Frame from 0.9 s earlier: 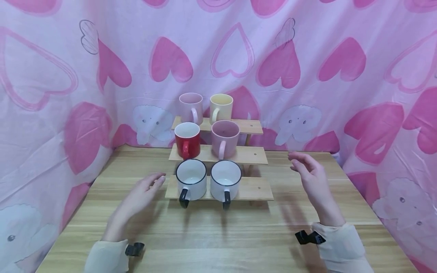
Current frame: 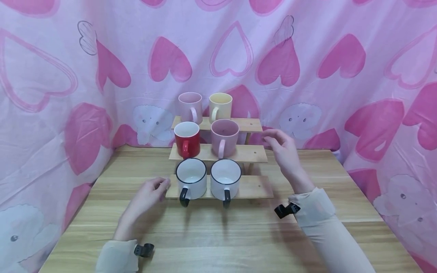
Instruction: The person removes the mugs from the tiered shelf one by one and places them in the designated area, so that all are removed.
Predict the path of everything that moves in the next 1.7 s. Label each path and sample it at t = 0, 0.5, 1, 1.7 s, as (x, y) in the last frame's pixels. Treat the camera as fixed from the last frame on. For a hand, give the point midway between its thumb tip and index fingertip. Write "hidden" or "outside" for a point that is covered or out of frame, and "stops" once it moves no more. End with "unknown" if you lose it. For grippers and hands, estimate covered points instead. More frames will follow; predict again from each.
right hand: (265, 135) (254, 125) (236, 115) (216, 113)

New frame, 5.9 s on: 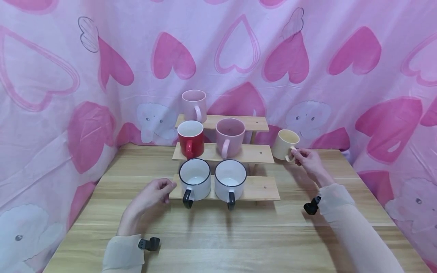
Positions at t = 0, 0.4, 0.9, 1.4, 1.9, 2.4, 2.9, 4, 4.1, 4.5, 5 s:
right hand: (294, 153) (291, 155) (289, 157) (289, 157) (286, 157) (286, 155) (290, 151) (273, 132) (268, 130) (247, 116) (220, 102)

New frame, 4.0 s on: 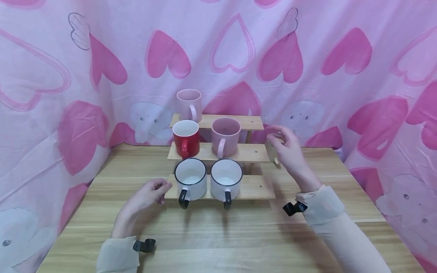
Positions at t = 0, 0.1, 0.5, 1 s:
right hand: (268, 131) (264, 129) (242, 115) (216, 101)

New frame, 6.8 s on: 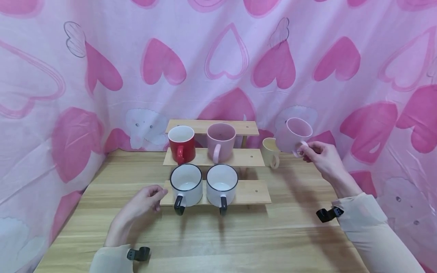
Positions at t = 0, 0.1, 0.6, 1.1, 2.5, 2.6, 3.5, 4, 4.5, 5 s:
small light pink mug: (294, 136) (296, 138) (303, 144) (301, 148) (293, 151) stops
right hand: (304, 147) (306, 148) (312, 154) (309, 155) (303, 159) (303, 160) (301, 161) (301, 160) (303, 157) (294, 155)

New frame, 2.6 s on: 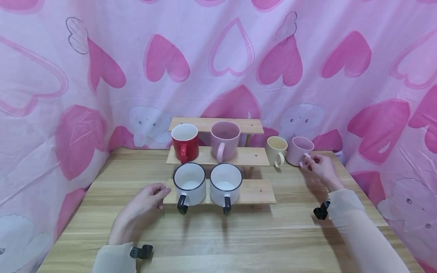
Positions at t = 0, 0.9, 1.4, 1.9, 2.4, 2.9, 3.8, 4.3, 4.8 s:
right hand: (309, 159) (307, 161) (307, 160) (309, 156) (300, 155) (277, 155) (237, 153) (225, 152) (222, 151)

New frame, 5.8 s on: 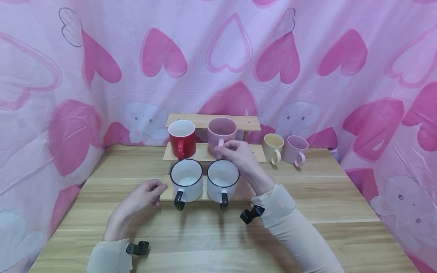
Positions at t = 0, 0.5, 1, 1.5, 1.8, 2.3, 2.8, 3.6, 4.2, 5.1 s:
large dusty pink mug: (222, 136) (222, 136) (223, 136) (223, 136) (226, 133) (241, 133) (262, 132) (299, 138) (321, 136) (333, 135)
right hand: (217, 150) (226, 148) (229, 146) (233, 144) (237, 143) (254, 144) (277, 145) (317, 149) (338, 148) (349, 147)

